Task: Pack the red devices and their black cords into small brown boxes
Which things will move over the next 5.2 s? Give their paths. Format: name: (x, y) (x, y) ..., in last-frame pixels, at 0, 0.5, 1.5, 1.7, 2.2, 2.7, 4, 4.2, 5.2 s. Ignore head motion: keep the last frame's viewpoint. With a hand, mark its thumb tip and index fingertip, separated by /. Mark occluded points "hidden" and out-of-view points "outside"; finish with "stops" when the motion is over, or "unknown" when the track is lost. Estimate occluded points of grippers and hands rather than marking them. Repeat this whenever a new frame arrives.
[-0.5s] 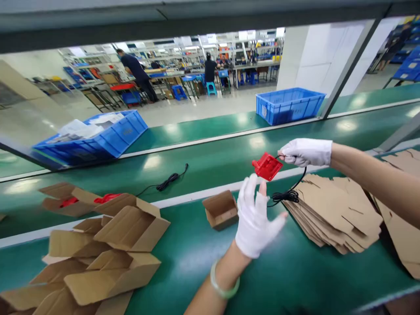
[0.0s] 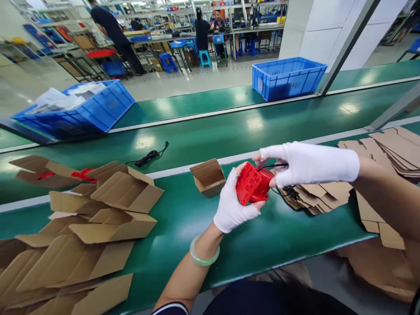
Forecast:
red device with black cord: (253, 185) (202, 176) (194, 178) (192, 176) (191, 176) hidden (203, 177) stops
small brown cardboard box: (208, 178) (208, 177) (216, 173) (216, 172) (214, 173) (215, 172) (202, 172) stops
left hand: (270, 207)/(249, 165) (209, 193)/(186, 172) (212, 189)/(206, 177) (211, 188)/(205, 177) (211, 187)/(205, 179) (213, 189)/(204, 176) (238, 218)/(225, 197) (221, 231)/(212, 198) (204, 197)/(200, 178)
right hand: (269, 179)/(259, 169) (213, 179)/(210, 171) (208, 178)/(206, 175) (208, 174)/(207, 174) (206, 175)/(205, 174) unknown

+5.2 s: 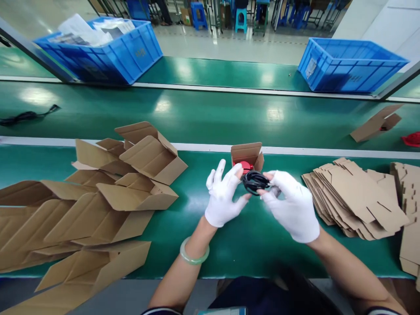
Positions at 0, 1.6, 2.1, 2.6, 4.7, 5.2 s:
red device with black cord: (245, 167) hidden (233, 165) (228, 165) (277, 124) (294, 116)
small brown cardboard box: (247, 160) (242, 152) (234, 151) (231, 154) (280, 121) (296, 114)
left hand: (249, 195)/(244, 169) (248, 165)/(244, 169) (245, 165)/(241, 171) (245, 171)/(243, 171) (264, 141)/(260, 126) (246, 148)/(243, 136)
right hand: (263, 188)/(262, 179) (232, 171)/(230, 170) unknown

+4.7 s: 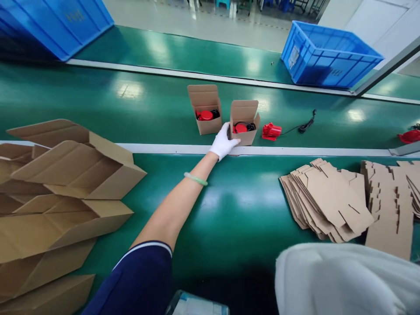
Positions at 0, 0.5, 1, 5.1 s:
red device with black cord: (241, 128) (252, 123) stops
small brown cardboard box: (244, 124) outside stops
left hand: (238, 141)/(233, 123) (218, 149)/(214, 135) (211, 172)/(210, 162) (162, 142)/(173, 128)

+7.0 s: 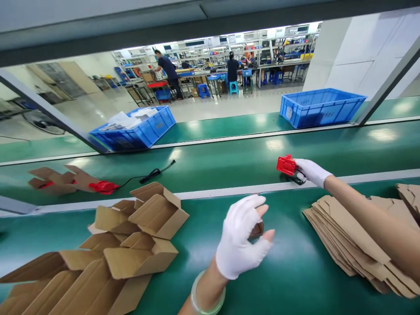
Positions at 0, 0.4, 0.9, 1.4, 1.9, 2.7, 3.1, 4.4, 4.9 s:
red device with black cord: (286, 165) (391, 274) (274, 273) (228, 233) (232, 229) (239, 231) (239, 231) (239, 231) hidden
small brown cardboard box: (257, 229) (257, 229) (257, 229) (242, 214) (245, 216) (240, 226) stops
left hand: (270, 232)/(269, 207) (316, 231)/(318, 204) (254, 262)/(219, 214) (242, 239)/(236, 220) (245, 239)/(237, 221) (241, 262)/(231, 237) (288, 305)/(283, 272) (247, 276)/(249, 256) (253, 259)/(246, 232)
right hand: (291, 160)/(293, 170) (334, 218)/(332, 239) (287, 252)/(284, 247) (246, 228)/(242, 223) (246, 245)/(243, 231) (280, 266)/(287, 255) (313, 298)/(309, 300) (258, 273)/(254, 254) (264, 248)/(261, 237)

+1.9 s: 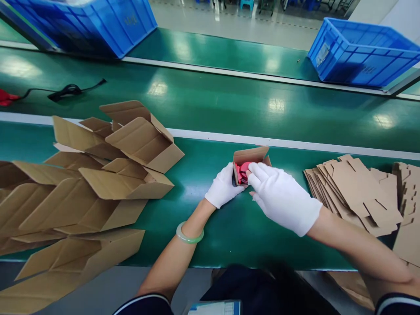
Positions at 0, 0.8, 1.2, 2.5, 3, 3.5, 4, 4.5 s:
red device with black cord: (243, 172) (245, 176) (245, 176) (245, 176) hidden hidden hidden (258, 177)
left hand: (246, 185)/(240, 168) (245, 202)/(242, 179) (281, 236)/(282, 214) (266, 215)/(261, 199) (263, 201)/(256, 177) (253, 186)/(259, 175) (253, 185)/(256, 178) (255, 185)/(254, 186)
right hand: (253, 189)/(250, 177) (273, 209)/(281, 203) (304, 235)/(300, 235) (262, 213)/(259, 197) (277, 194)/(275, 184) (260, 174)/(260, 176) (263, 179)/(264, 183) (272, 177)/(269, 177)

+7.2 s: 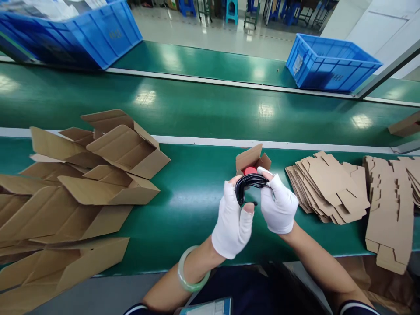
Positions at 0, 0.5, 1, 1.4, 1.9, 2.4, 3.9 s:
red device with black cord: (250, 172) (250, 172) (260, 188) (256, 189) (251, 189) (246, 188) (221, 112)
small brown cardboard box: (253, 165) (253, 165) (254, 179) (255, 177) (253, 181) (247, 179) (220, 109)
left hand: (250, 202)/(240, 175) (293, 253)/(284, 185) (263, 202)/(259, 200) (264, 205)/(262, 202) (249, 204)/(249, 202) (243, 200)/(244, 200) (222, 112)/(218, 117)
right hand: (268, 185)/(260, 171) (276, 199)/(274, 181) (284, 179)/(281, 176) (271, 186)/(269, 187) (262, 204)/(259, 206) (253, 200)/(250, 200) (342, 163)/(341, 165)

